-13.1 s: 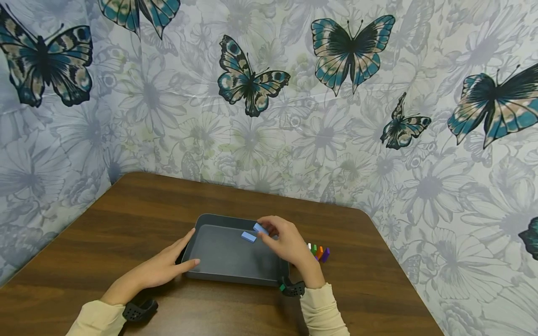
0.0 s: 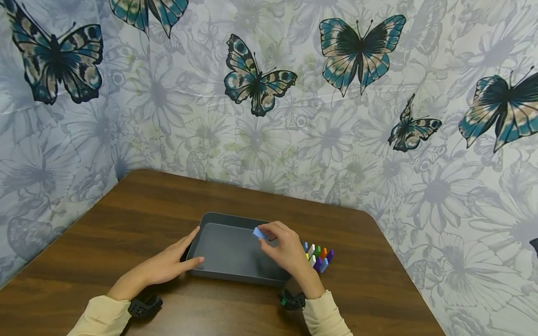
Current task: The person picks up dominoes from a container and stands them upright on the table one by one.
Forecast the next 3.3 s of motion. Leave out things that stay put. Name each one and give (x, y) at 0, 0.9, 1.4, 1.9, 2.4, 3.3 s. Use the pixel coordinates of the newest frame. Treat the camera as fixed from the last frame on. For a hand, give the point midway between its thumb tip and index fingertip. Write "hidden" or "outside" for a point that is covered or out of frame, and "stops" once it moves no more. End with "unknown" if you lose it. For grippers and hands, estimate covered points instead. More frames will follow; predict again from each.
light blue domino: (260, 234) (276, 240) (288, 244) (308, 242) (318, 245) (333, 252)
right hand: (258, 237) (275, 243) (287, 247) (307, 244) (317, 248) (333, 255)

